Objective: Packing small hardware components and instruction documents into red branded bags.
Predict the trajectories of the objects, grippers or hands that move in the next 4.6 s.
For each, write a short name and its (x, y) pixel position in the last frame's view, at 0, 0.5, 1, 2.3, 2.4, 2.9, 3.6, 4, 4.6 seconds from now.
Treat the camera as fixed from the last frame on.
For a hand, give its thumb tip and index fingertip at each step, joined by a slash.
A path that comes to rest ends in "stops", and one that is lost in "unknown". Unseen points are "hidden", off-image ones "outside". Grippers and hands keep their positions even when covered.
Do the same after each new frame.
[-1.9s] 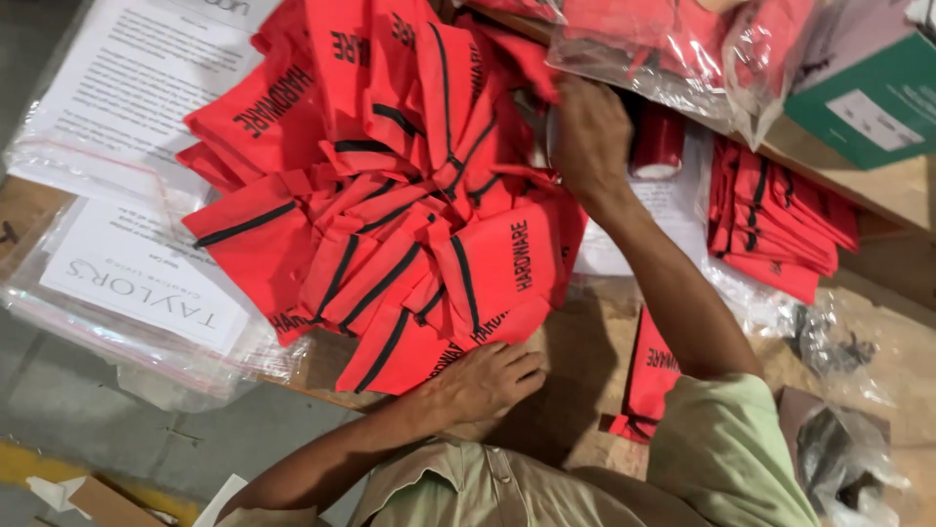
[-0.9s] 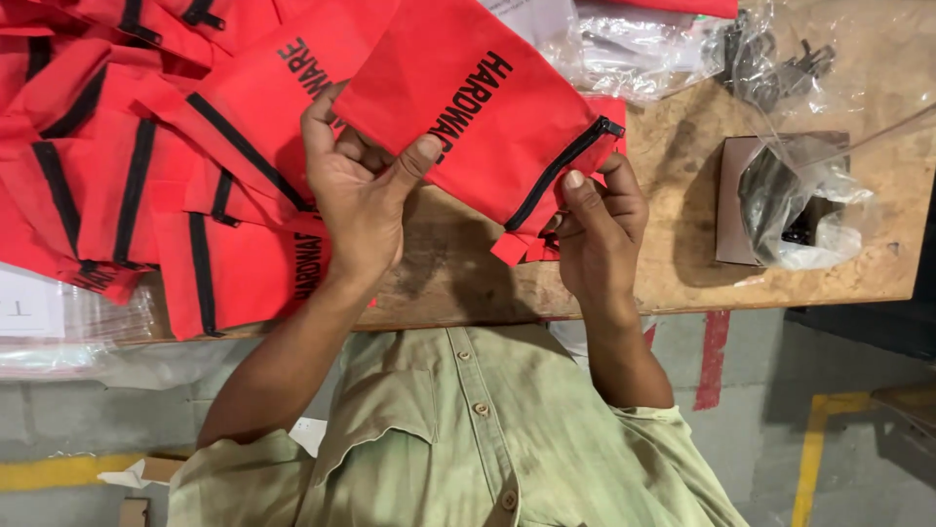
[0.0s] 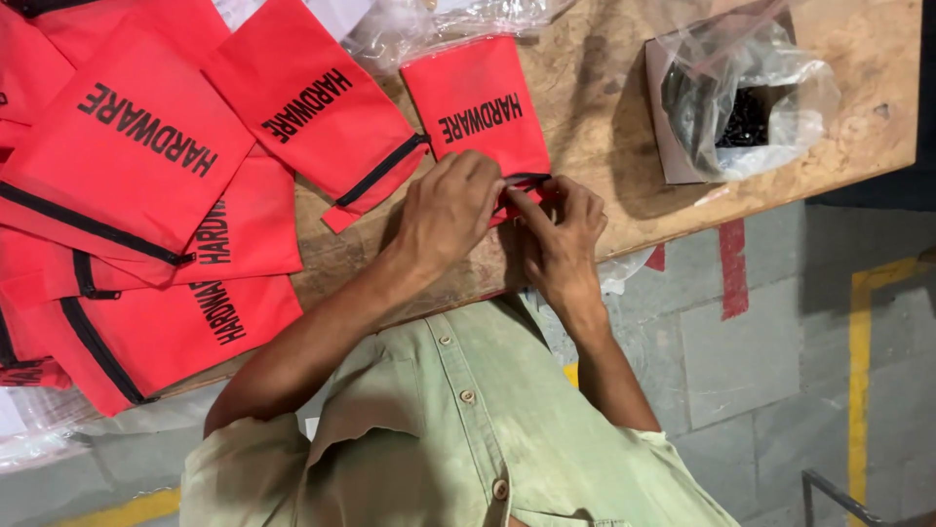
red HARDWARE zipper pouch: (480, 120) (488, 115) (491, 126) (487, 122) (486, 118) (479, 118) (472, 133) (465, 142) (486, 137)
left hand: (499, 191)/(492, 181) (528, 178)/(511, 166) (540, 191)/(526, 177) (526, 202)/(526, 144) (516, 204)/(531, 143) (498, 192)/(503, 146) (484, 194)/(473, 185) (491, 209)/(498, 187) (499, 198)/(498, 179)
right hand: (525, 232)/(513, 194) (532, 220)/(548, 181) (544, 199)/(550, 179) (534, 209)/(563, 188) (534, 205)/(557, 171) (529, 185)/(516, 175) (545, 172)/(546, 151) (541, 165)/(543, 153) (542, 204)/(535, 186)

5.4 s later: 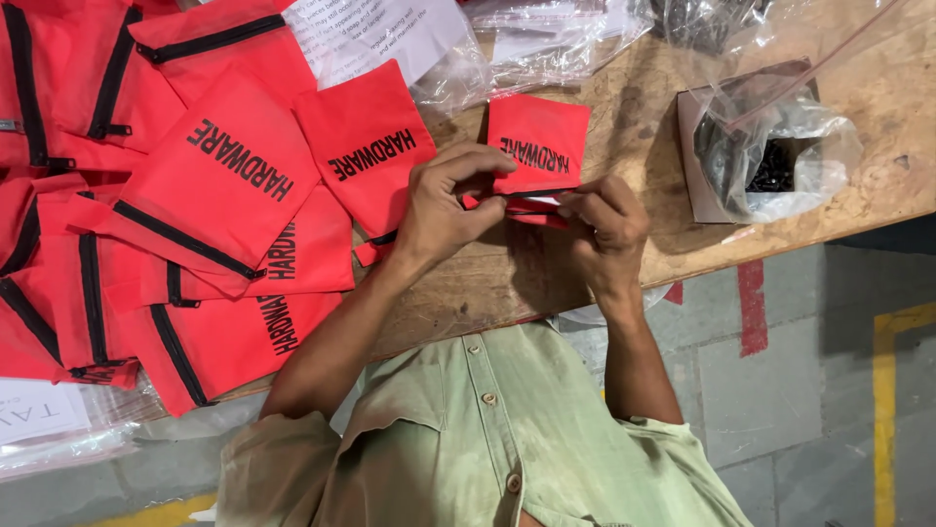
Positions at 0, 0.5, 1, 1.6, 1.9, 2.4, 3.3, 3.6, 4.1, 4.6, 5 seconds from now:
red HARDWARE zipper pouch: (537, 155) (533, 159) (526, 160) (547, 158) (545, 154) (573, 174) (560, 175) (603, 169) stops
folded white instruction sheet: (538, 195) (532, 208) (542, 202) (555, 194) (547, 191) (661, 153) (698, 177) (567, 175) (506, 193) (490, 174) (518, 189)
left hand: (501, 198)/(513, 173) (497, 192)/(502, 184) (512, 190)/(508, 182) (526, 190)/(526, 159) (530, 193)/(531, 170) (508, 155)/(502, 127) (508, 156)/(490, 150) (501, 165)/(503, 120) (469, 173)/(481, 153) (443, 179)/(465, 164) (481, 195)/(480, 170)
right hand: (584, 219)/(566, 199) (568, 228)/(549, 200) (549, 217)/(544, 203) (578, 196)/(572, 185) (557, 203)/(556, 186) (647, 160)/(645, 163) (774, 200)/(774, 204) (629, 218)/(638, 220) (579, 199)/(580, 197) (511, 236)/(501, 226) (558, 222)/(561, 188)

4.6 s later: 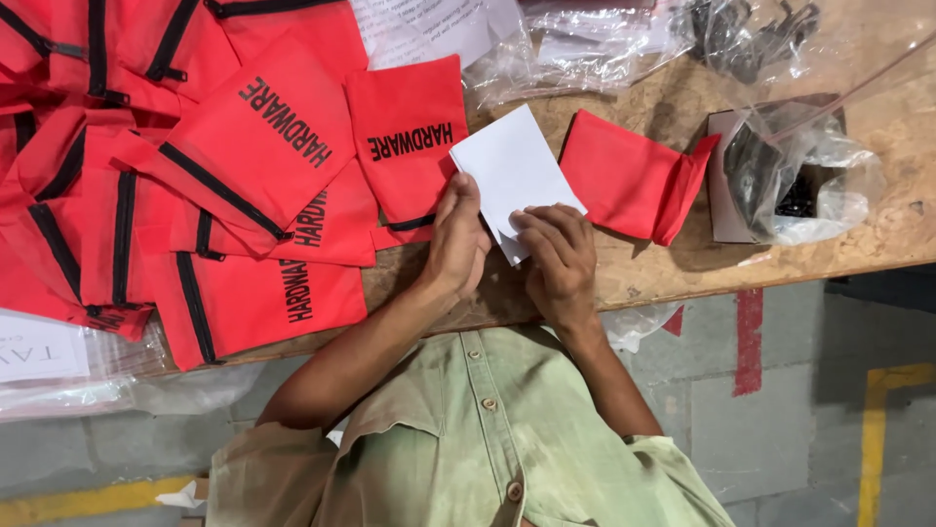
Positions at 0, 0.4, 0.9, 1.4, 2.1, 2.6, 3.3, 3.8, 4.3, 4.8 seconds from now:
red HARDWARE zipper pouch: (409, 142) (409, 142) (416, 138) (425, 142) (445, 193) (523, 116) (487, 130) (503, 121) (491, 132) (500, 121)
folded white instruction sheet: (516, 176) (542, 192) (554, 224) (603, 209) (520, 166) (622, 131) (613, 196) (562, 223) (541, 240) (534, 246)
left hand: (469, 178)/(491, 166) (505, 196)/(506, 172) (429, 207)/(425, 196) (508, 186)/(505, 170) (524, 197)/(514, 192) (488, 216)/(474, 216) (523, 183)/(515, 175) (531, 191)/(525, 179) (532, 178)/(528, 167) (537, 194)/(545, 173)
right hand: (529, 239)/(521, 228) (578, 230)/(584, 197) (575, 242)/(584, 217) (608, 241)/(651, 204) (539, 208)/(528, 210) (615, 165)/(608, 163) (617, 228)/(649, 193) (562, 253)/(573, 221) (567, 248)/(574, 210) (562, 222)/(554, 228)

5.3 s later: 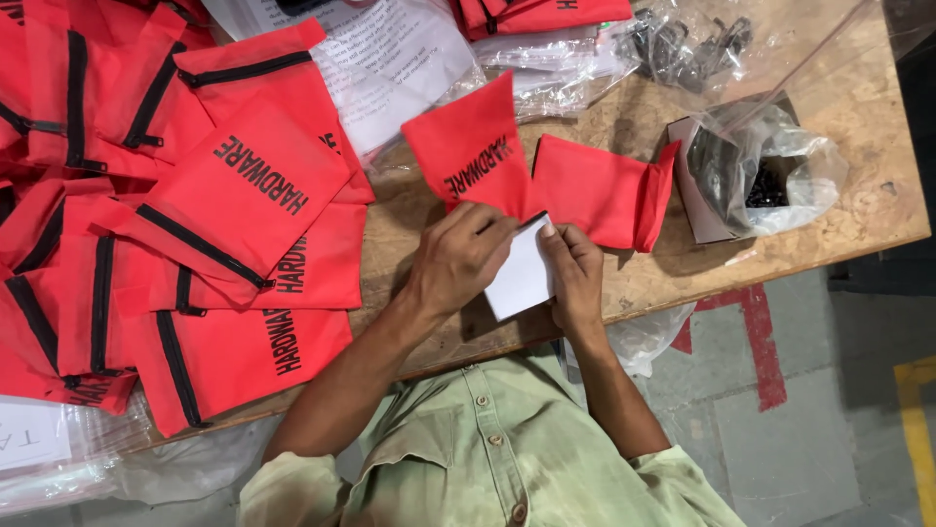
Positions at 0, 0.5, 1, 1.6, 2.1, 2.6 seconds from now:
red HARDWARE zipper pouch: (475, 161) (525, 134) (474, 153) (460, 150) (490, 221) (458, 225)
folded white instruction sheet: (521, 269) (560, 249) (523, 272) (537, 256) (525, 252) (513, 248)
left hand: (503, 231)/(504, 218) (519, 238)/(514, 226) (517, 238)/(529, 216) (510, 232)/(520, 207) (546, 273)/(552, 250) (498, 250)/(510, 226)
right hand: (552, 228)/(536, 237) (594, 213)/(581, 221) (542, 234)/(538, 227) (545, 288)/(541, 279) (545, 273)/(550, 258) (596, 248)/(617, 231)

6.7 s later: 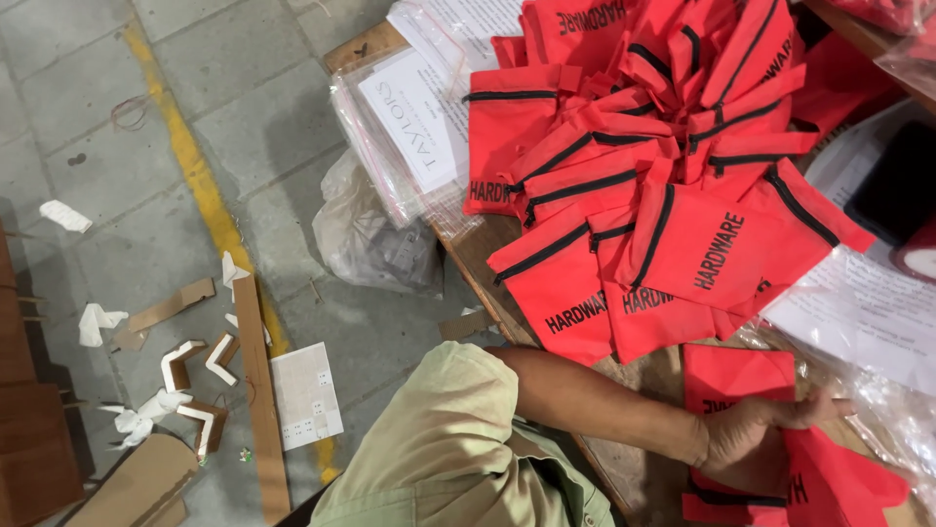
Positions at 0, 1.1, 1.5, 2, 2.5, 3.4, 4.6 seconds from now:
red HARDWARE zipper pouch: (841, 480) (724, 430) (732, 424) (734, 400) (744, 425) (814, 443) (754, 341)
left hand: (816, 404)/(853, 414) (690, 338)/(716, 331) (734, 342)/(766, 337) (760, 340)/(747, 291) (814, 411)/(816, 353) (876, 496)/outside (729, 259)/(759, 270)
right hand: (710, 522)/(715, 502) (678, 484)/(697, 473) (696, 482)/(709, 478) (743, 480)/(770, 476) (795, 479)/(791, 443) (795, 459)/(781, 407) (799, 463)/(789, 440)

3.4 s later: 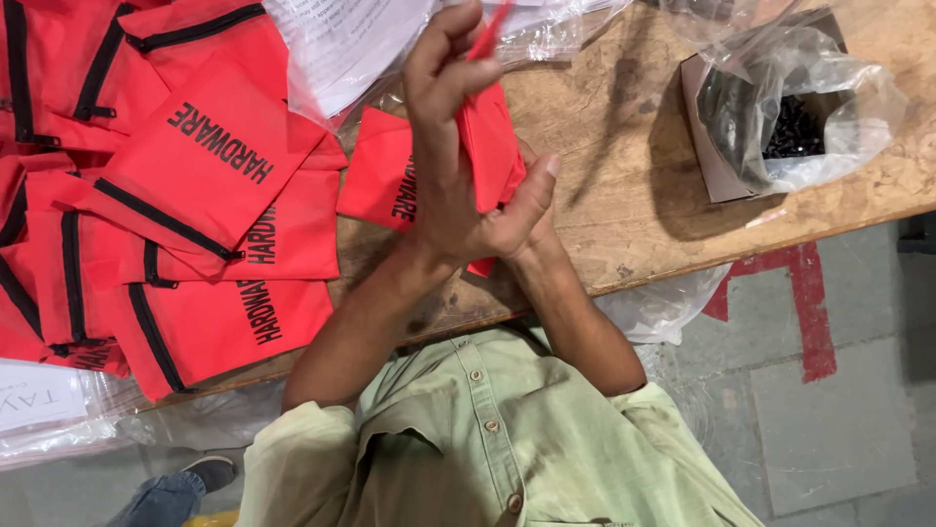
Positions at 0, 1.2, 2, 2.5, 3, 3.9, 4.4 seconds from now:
red HARDWARE zipper pouch: (490, 135) (397, 87) (298, 132) outside (283, 366) hidden hidden
bunch of black screws and hex key: hidden (500, 158) (505, 150) (520, 163) (505, 158) (483, 200) (481, 210)
left hand: (532, 147)/(469, 57) (273, 68)/(303, 36) (170, 134)/(214, 86) outside (160, 428)/(165, 430) (458, 168)/(486, 135) (433, 180)/(485, 128)
right hand: (516, 138)/(472, 109) (533, 122)/(505, 122) (538, 111)/(493, 100) (544, 121)/(496, 109) (519, 119)/(486, 113) (542, 159)/(495, 137) (528, 213)/(524, 182)

